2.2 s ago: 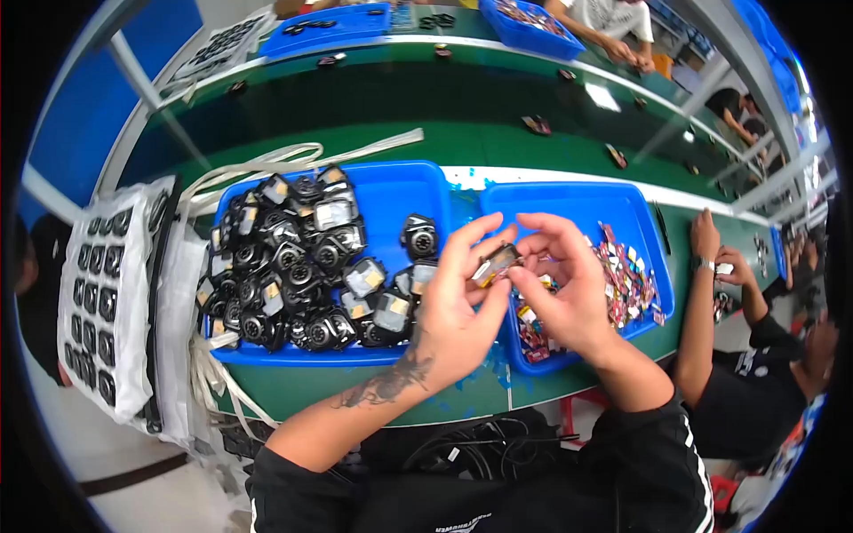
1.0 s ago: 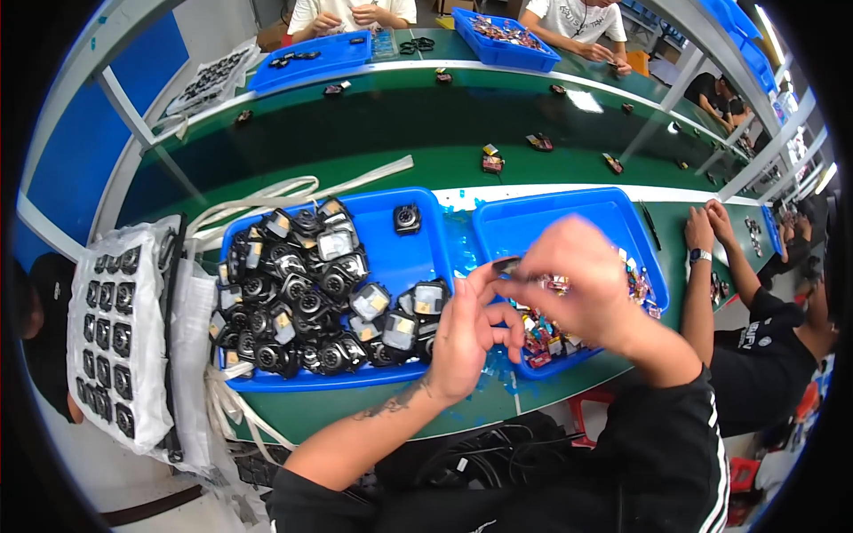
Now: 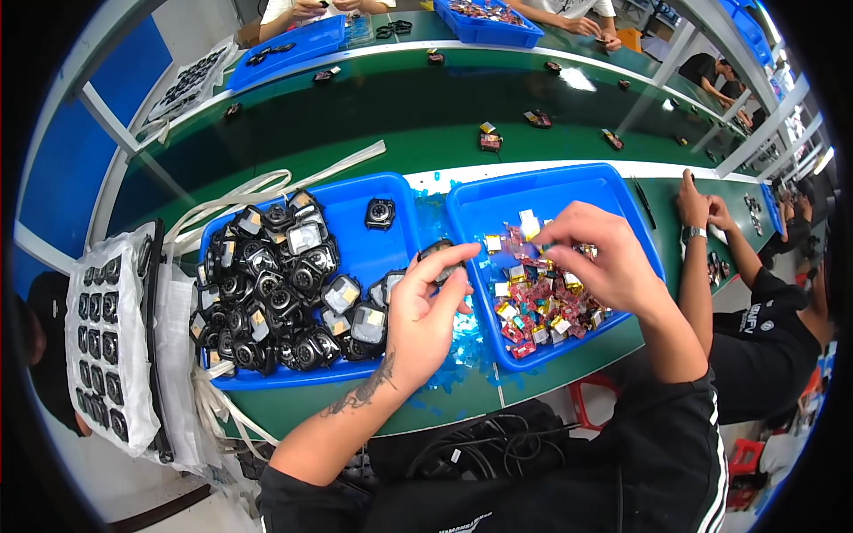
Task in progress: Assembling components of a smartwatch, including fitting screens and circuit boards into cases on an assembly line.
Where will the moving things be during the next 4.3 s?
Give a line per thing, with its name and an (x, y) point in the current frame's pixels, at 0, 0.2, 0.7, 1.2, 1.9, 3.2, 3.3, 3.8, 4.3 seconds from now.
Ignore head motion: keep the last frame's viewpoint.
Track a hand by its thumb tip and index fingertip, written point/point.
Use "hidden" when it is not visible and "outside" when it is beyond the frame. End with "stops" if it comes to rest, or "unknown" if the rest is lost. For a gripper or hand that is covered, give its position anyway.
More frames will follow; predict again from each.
black smartwatch case: (437, 259) (471, 273) (469, 281) (442, 268) (466, 253) (478, 263) (478, 262) (474, 248) (480, 272)
red circuit board with battery: (520, 244) (518, 299) (512, 300) (495, 276) (499, 281) (511, 280) (514, 283) (495, 283) (502, 282)
left hand: (466, 275)/(476, 253) (510, 313)/(508, 287) (506, 320)/(504, 305) (488, 283)/(487, 278) (468, 283)/(463, 221) (477, 290)/(471, 238) (474, 289)/(466, 242) (467, 284)/(478, 246) (487, 297)/(493, 284)
right hand: (554, 255)/(544, 241) (538, 309)/(523, 287) (516, 302)/(525, 291) (512, 266)/(496, 249) (480, 278)/(476, 266) (492, 275)/(504, 268) (488, 275)/(502, 265) (508, 287)/(506, 275) (517, 285)/(515, 270)

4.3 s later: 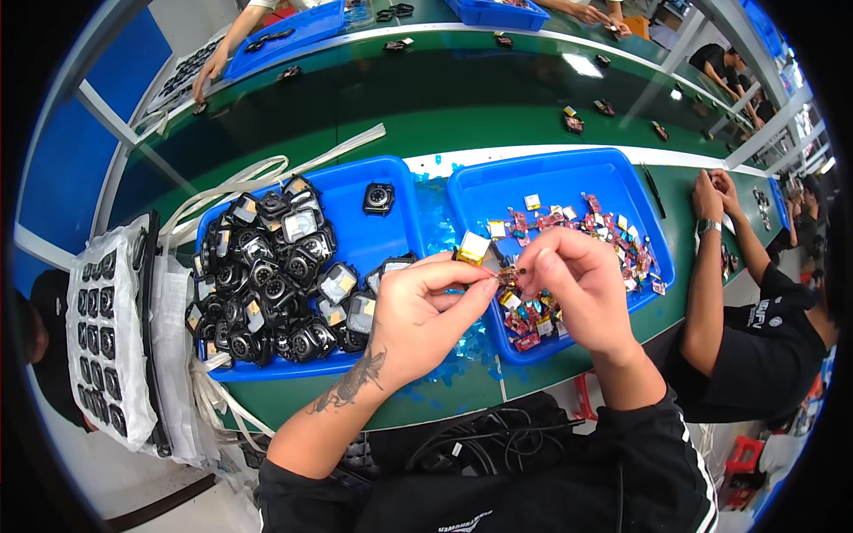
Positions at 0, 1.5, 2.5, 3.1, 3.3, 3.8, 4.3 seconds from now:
black smartwatch case: (480, 261) (473, 126) (499, 115) stops
red circuit board with battery: (504, 273) (466, 124) (494, 112) stops
black smartwatch case: (378, 199) (378, 199) (425, 251) (434, 243) (434, 245) (452, 266) (457, 265)
red circuit board with battery: hidden hidden hidden (537, 225) (531, 234) (506, 277) (502, 281)
left hand: (488, 287)/(495, 274) (532, 342)/(557, 326) (430, 230)/(422, 202) (443, 249)/(431, 208) (457, 255)/(452, 215) (495, 285)/(495, 276) (497, 291)/(486, 281)
right hand: (520, 276)/(518, 260) (473, 124)/(477, 100) (445, 197)/(436, 189) (541, 223)/(539, 214) (555, 228)/(545, 217) (511, 272)/(502, 250) (507, 270)/(502, 262)

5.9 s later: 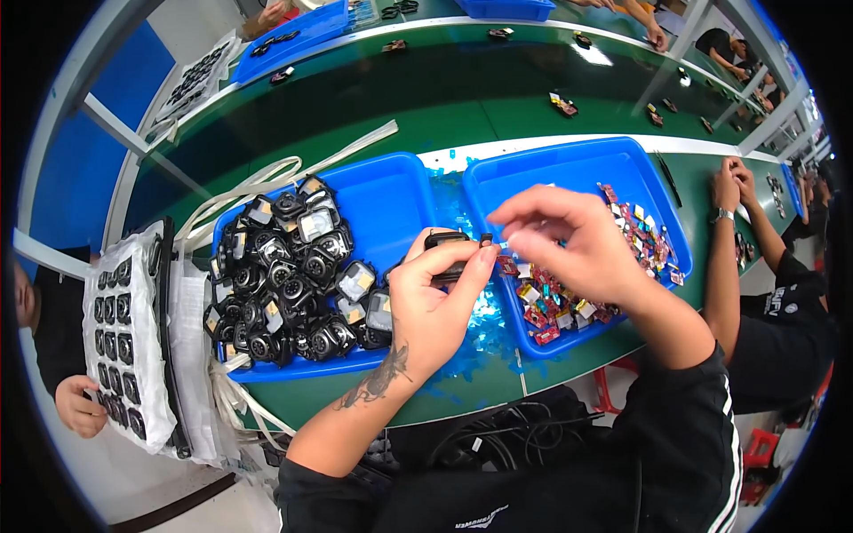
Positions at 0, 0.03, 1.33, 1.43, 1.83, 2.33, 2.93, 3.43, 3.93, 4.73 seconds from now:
black smartwatch case: (446, 256) (447, 257) (464, 240) (465, 237) (486, 238) (492, 243) (525, 256) (476, 228) (481, 251) (503, 251)
red circuit board with battery: (504, 263) (503, 261) (514, 262) (513, 267) (510, 270) (511, 273) (551, 264) (506, 253) (516, 276) (509, 265)
left hand: (489, 257)/(485, 253) (488, 257)/(485, 253) (477, 266)/(448, 189) (476, 263)/(439, 188) (492, 273)/(482, 206) (496, 280)/(493, 213) (503, 286)/(508, 226) (478, 257)/(467, 199) (492, 274)/(506, 248) (503, 279)/(509, 237)
right hand: (509, 234)/(505, 228) (504, 244)/(500, 237) (518, 242)/(517, 239) (517, 246)/(514, 242) (509, 251)/(509, 243) (510, 257)/(509, 253) (515, 262)/(547, 244) (525, 259)/(540, 233) (529, 272)/(534, 261) (517, 264)/(535, 248)

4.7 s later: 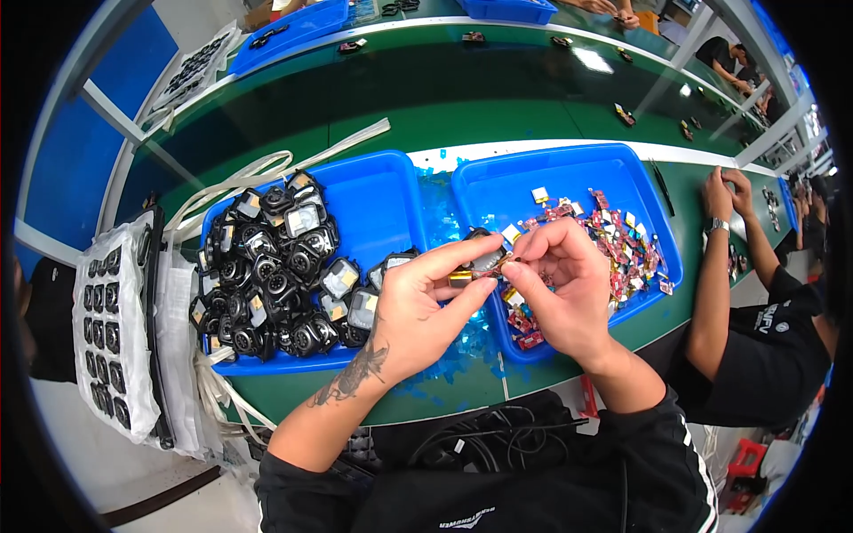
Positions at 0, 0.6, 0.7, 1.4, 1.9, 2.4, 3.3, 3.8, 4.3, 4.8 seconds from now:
black smartwatch case: (485, 256) (459, 265) (440, 248) (489, 102) stops
red circuit board with battery: (490, 270) (454, 280) (431, 261) (483, 98) stops
black smartwatch case: hidden (335, 280) (335, 280) (339, 279) (450, 264) (452, 257) (471, 239) (477, 241) (494, 250) (458, 245)
red circuit board with battery: hidden hidden hidden hidden hidden (555, 207) (494, 277) (493, 284) (493, 292) (469, 283)
left hand: (488, 283)/(496, 241) (486, 279)/(471, 215) (480, 265)/(432, 196) (527, 366)/(565, 398) (425, 229)/(436, 218) (449, 243)/(450, 220) (481, 273)/(475, 216) (479, 280)/(475, 220) (475, 282)/(469, 232) (451, 249)/(457, 220)
right hand: (503, 269)/(522, 253) (491, 268)/(497, 233) (490, 228)/(490, 188) (348, 270)/(373, 252) (435, 227)/(430, 211) (559, 194)/(555, 186) (487, 257)/(489, 248) (486, 260)/(496, 250) (483, 260)/(498, 227) (476, 322)/(487, 275)

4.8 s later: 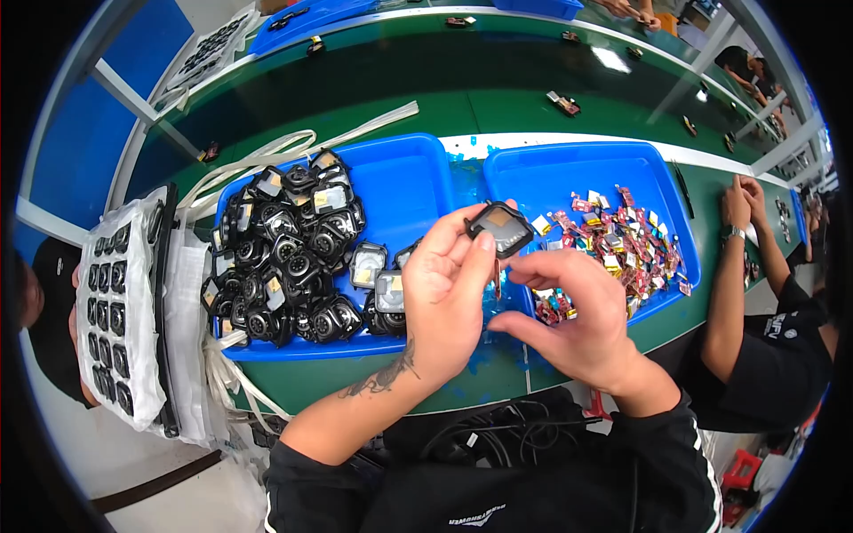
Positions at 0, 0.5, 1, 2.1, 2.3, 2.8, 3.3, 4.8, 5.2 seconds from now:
black smartwatch case: (500, 229) (521, 234) (546, 246) (547, 240) (545, 243) (539, 247) (498, 240) (556, 95) (556, 95)
red circuit board with battery: (500, 270) (530, 270) (563, 271) (555, 261) (550, 268) (534, 269) (504, 262) (573, 94) (573, 94)
black smartwatch case: hidden hidden hidden (421, 256) (421, 256) (421, 256) (421, 256) (384, 221) (471, 234)
left hand: (484, 236)/(489, 207) (495, 262)/(527, 240) (518, 283)/(533, 256) (526, 282)/(522, 212) (521, 278)/(517, 212) (512, 265)/(521, 230) (498, 247)/(502, 217) (560, 368)/(579, 370) (482, 239)/(475, 210)
right hand: (505, 311)/(521, 263) (547, 279)/(550, 262) (565, 273)/(566, 261) (546, 266)/(565, 241) (541, 264)/(560, 232) (538, 269)/(554, 223) (521, 254)/(524, 213) (394, 212)/(399, 198) (500, 229)/(512, 226)

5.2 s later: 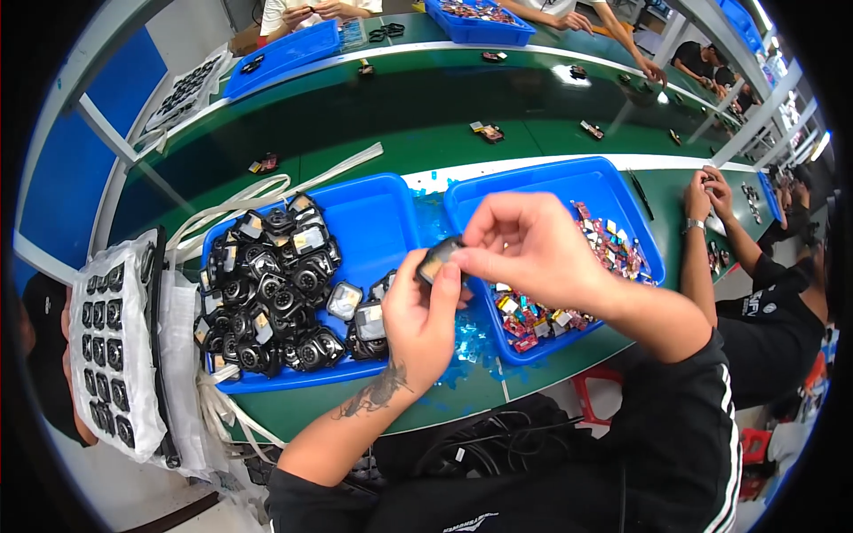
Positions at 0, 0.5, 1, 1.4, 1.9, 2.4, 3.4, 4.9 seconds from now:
black smartwatch case: (439, 261) (446, 271) (459, 299) (456, 298) (466, 310) (459, 300) (447, 294) (484, 251)
red circuit board with battery: hidden (543, 230) (511, 295) (510, 275) (511, 292) (501, 290) (488, 277) (499, 286)
left hand: (448, 265)/(441, 239) (451, 260)/(448, 251) (501, 295)/(499, 284) (496, 289)/(495, 287) (505, 305)/(504, 290) (490, 293)/(488, 288) (486, 283)/(484, 283) (478, 284)/(479, 239)
right hand: (463, 254)/(474, 250) (553, 240)/(557, 235) (515, 283)/(508, 284) (519, 262)/(514, 254) (513, 278)/(514, 268) (498, 281)/(508, 274) (491, 225)/(479, 205) (492, 268)/(496, 259)

